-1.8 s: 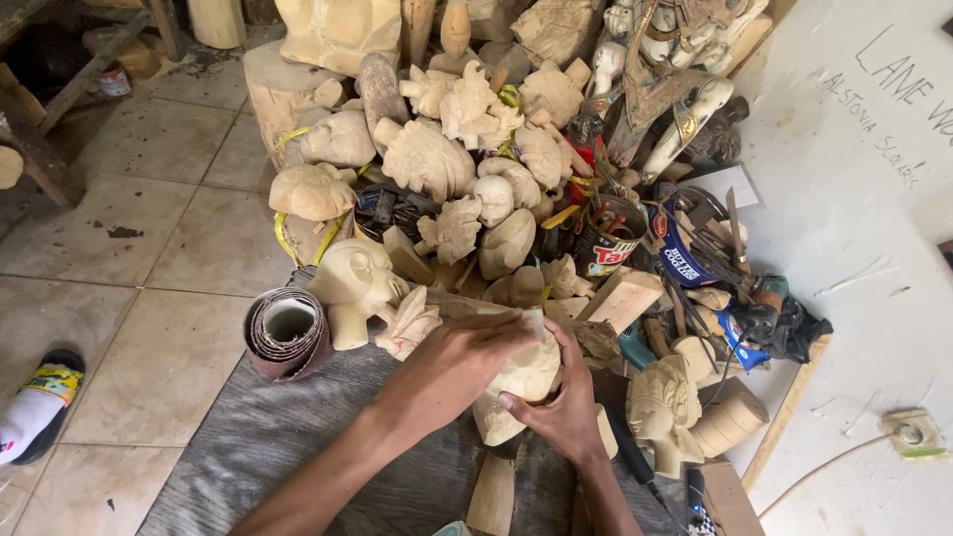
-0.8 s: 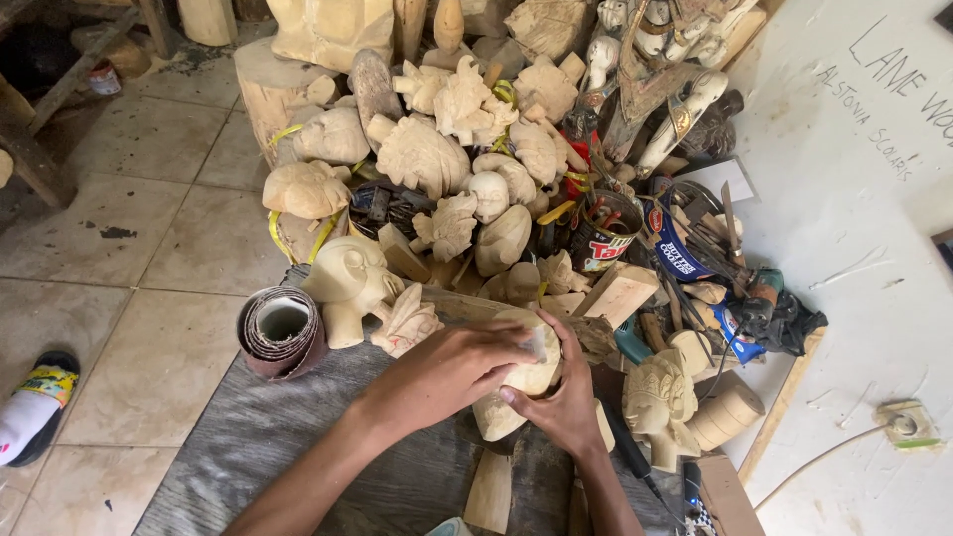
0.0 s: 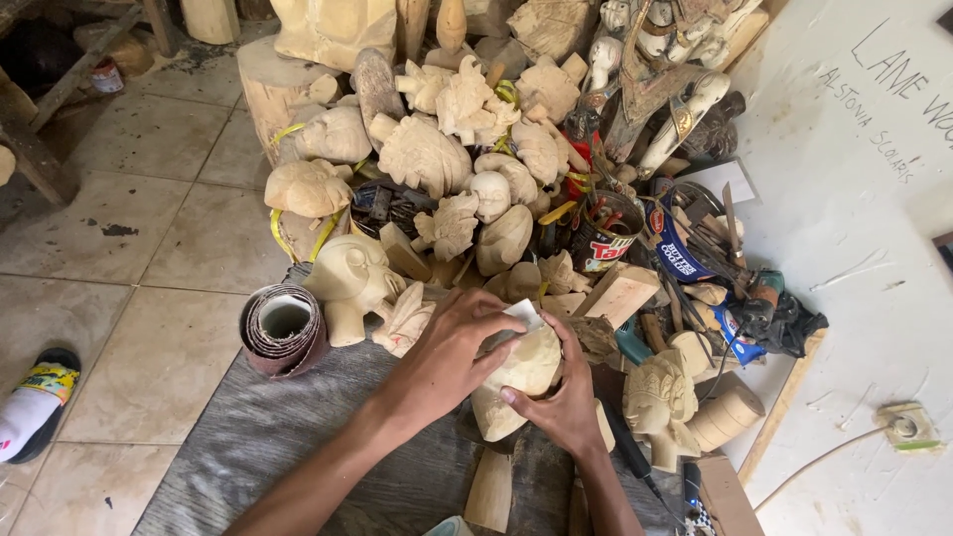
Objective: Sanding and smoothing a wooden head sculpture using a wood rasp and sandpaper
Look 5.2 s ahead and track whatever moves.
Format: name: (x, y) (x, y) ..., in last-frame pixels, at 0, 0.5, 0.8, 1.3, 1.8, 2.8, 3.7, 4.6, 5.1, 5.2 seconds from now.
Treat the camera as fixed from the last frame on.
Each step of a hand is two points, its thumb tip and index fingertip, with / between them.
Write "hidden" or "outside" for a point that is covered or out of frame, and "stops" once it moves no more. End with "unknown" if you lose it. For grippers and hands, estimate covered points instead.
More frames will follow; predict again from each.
pale wooden head sculpture: (517, 372) (518, 374) (516, 374) (515, 373) (515, 373) (522, 373) (545, 363) (547, 354) (540, 360) (543, 349)
small folded sandpaper piece: (520, 317) (527, 335) (525, 337) (524, 338) (521, 337) (515, 327) (552, 331) (540, 325) (531, 315) (543, 323)
left hand: (510, 352)/(522, 333) (516, 351)/(528, 324) (503, 343)/(517, 331) (499, 345)/(501, 342) (498, 342)/(506, 339) (511, 349)/(495, 338) (530, 350)/(551, 340) (520, 343)/(538, 332) (518, 332)/(537, 322) (519, 337)/(543, 328)
right hand: (502, 393)/(541, 316) (499, 395)/(540, 315) (498, 397)/(539, 315) (497, 397)/(540, 314) (495, 398)/(538, 315) (509, 392)/(550, 311) (570, 364)/(578, 305) (568, 355)/(588, 299) (555, 363)/(580, 303) (562, 350)/(584, 295)

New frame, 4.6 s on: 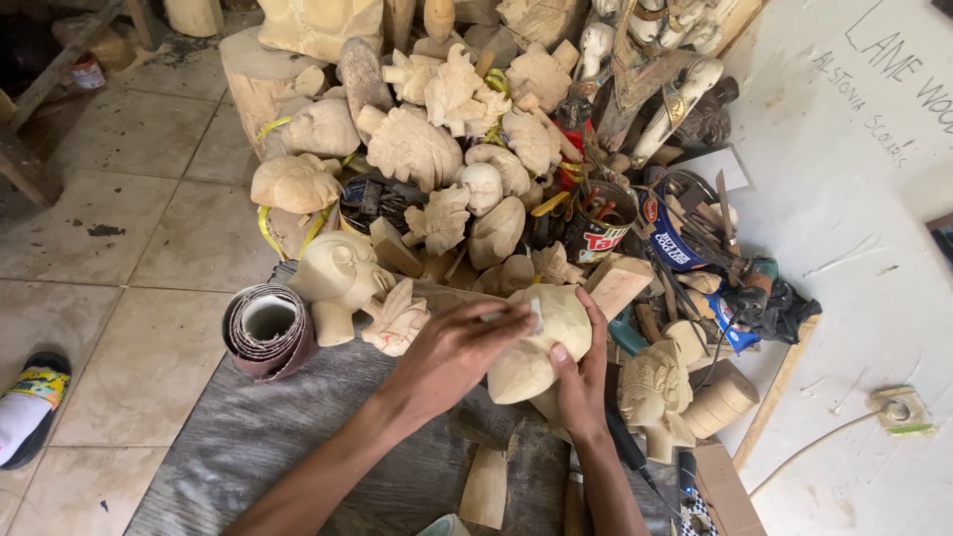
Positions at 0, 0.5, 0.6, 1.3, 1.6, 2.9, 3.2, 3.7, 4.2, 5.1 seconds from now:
pale wooden head sculpture: (539, 345) (533, 351) (535, 340) (531, 349) (526, 352) (525, 361) (531, 350) (526, 355) (529, 355) (524, 370)
small folded sandpaper piece: (532, 316) (522, 306) (533, 314) (527, 302) stops
left hand: (511, 335)/(529, 323) (509, 324)/(528, 313) (510, 328)/(534, 318) (500, 324)/(523, 307) (491, 322)/(520, 300) (491, 335)/(515, 296) (491, 336)/(515, 297) (489, 333)/(514, 290) (486, 324)/(517, 311) (488, 330)/(518, 294)
right hand: (560, 346)/(580, 289) (547, 354)/(571, 293) (554, 341)/(576, 285) (539, 357)/(569, 296) (530, 356)/(562, 294) (526, 370)/(556, 302) (531, 357)/(569, 296) (527, 364)/(561, 300) (532, 361)/(565, 297) (529, 383)/(552, 307)

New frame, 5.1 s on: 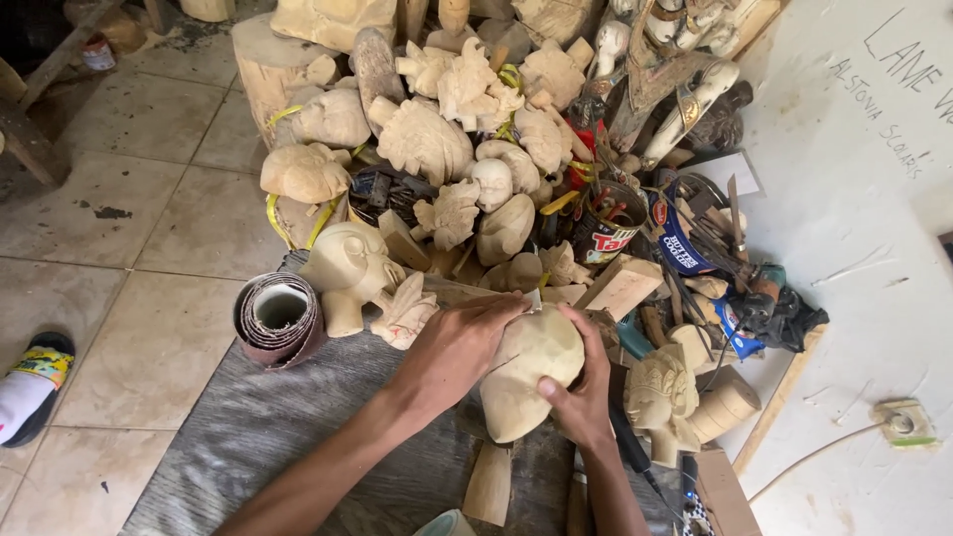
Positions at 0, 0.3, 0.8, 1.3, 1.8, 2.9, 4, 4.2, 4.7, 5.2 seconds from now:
pale wooden head sculpture: (530, 369) (534, 363) (532, 358) (533, 358) (525, 371) (578, 355) (539, 345) (524, 347) stops
small folded sandpaper piece: (530, 301) (531, 302) (529, 301) (534, 304) (535, 310) (532, 291) (522, 280) (527, 287) (533, 308) (530, 303)
left hand: (495, 328)/(526, 293) (496, 334)/(527, 295) (500, 331)/(528, 297) (487, 329)/(529, 311) (485, 335)/(521, 314) (490, 315)/(527, 293) (475, 304)/(511, 285) (479, 305)/(517, 288) (487, 330)/(530, 310) (485, 327)/(526, 303)
right hand: (536, 382)/(559, 307) (535, 372)/(565, 304) (534, 367)/(566, 301) (525, 371)/(563, 297) (514, 387)/(549, 308) (605, 355)/(575, 302) (584, 344)/(558, 317) (520, 377)/(567, 290) (503, 373)/(562, 294) (501, 375)/(552, 295)

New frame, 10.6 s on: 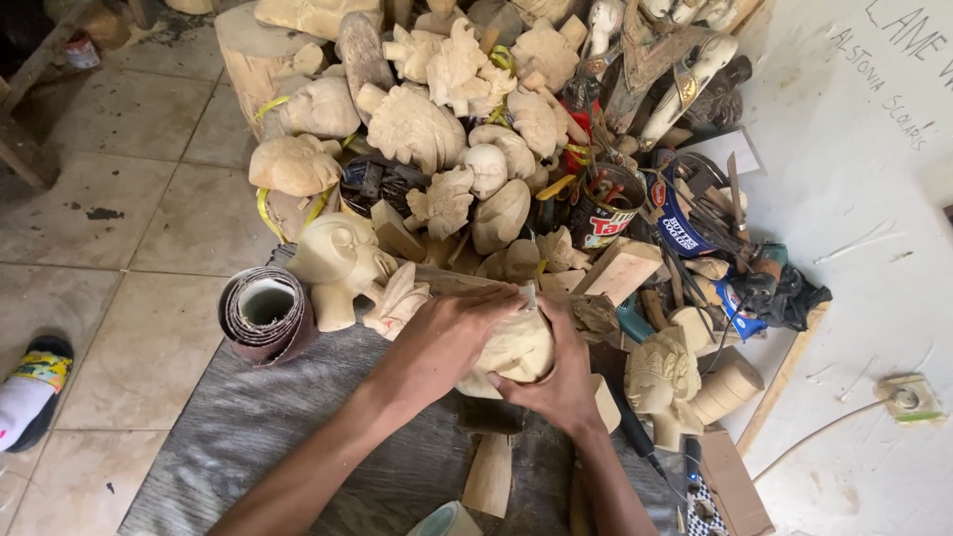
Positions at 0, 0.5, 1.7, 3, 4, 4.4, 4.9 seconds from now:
small folded sandpaper piece: (527, 296) (526, 294) (524, 293) (525, 296) (494, 301) (485, 310) (475, 310)
left hand: (473, 330)/(524, 306) (477, 335)/(518, 305) (472, 320)/(519, 295) (472, 325)/(514, 307) (471, 360)/(495, 306) (468, 370)/(499, 300) (500, 369)/(468, 268)
right hand: (489, 379)/(529, 296) (496, 374)/(539, 294) (509, 358)/(552, 285) (503, 375)/(536, 296) (484, 374)/(524, 293) (501, 338)/(490, 320) (503, 315)/(499, 313)

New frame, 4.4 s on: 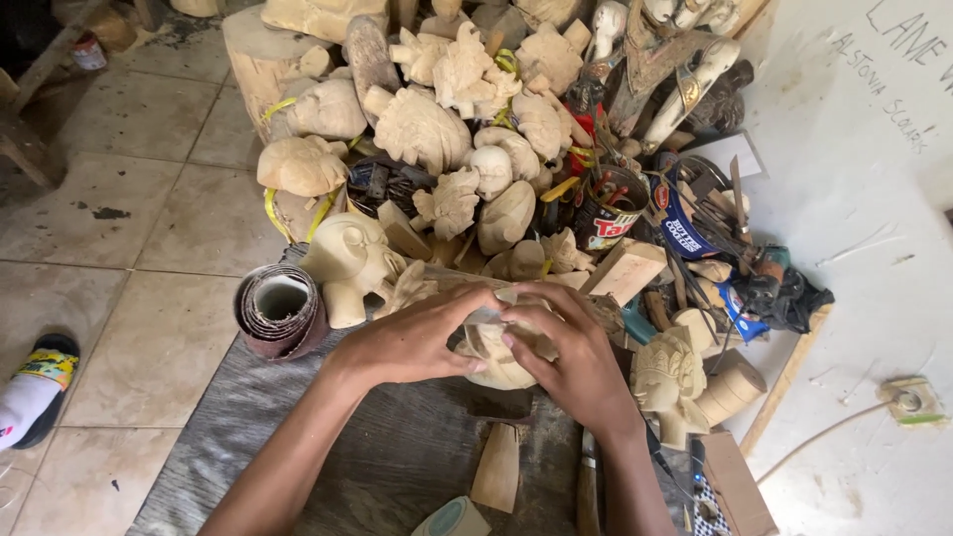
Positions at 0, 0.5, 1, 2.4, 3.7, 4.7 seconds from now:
pale wooden head sculpture: (502, 345) (501, 344) (506, 323) (489, 323) stops
small folded sandpaper piece: (491, 308) (482, 308) (530, 280) (521, 280) (519, 283) (507, 291)
left hand: (474, 368)/(505, 299) (506, 367)/(474, 266) (523, 348)/(476, 290) (525, 373)/(459, 290) (521, 371)/(455, 299) (520, 364)/(459, 299)
right hand: (507, 336)/(496, 318) (510, 313)/(505, 311) (564, 282)/(561, 284) (533, 303)/(519, 277) (528, 303)/(516, 281) (523, 315)/(504, 299)

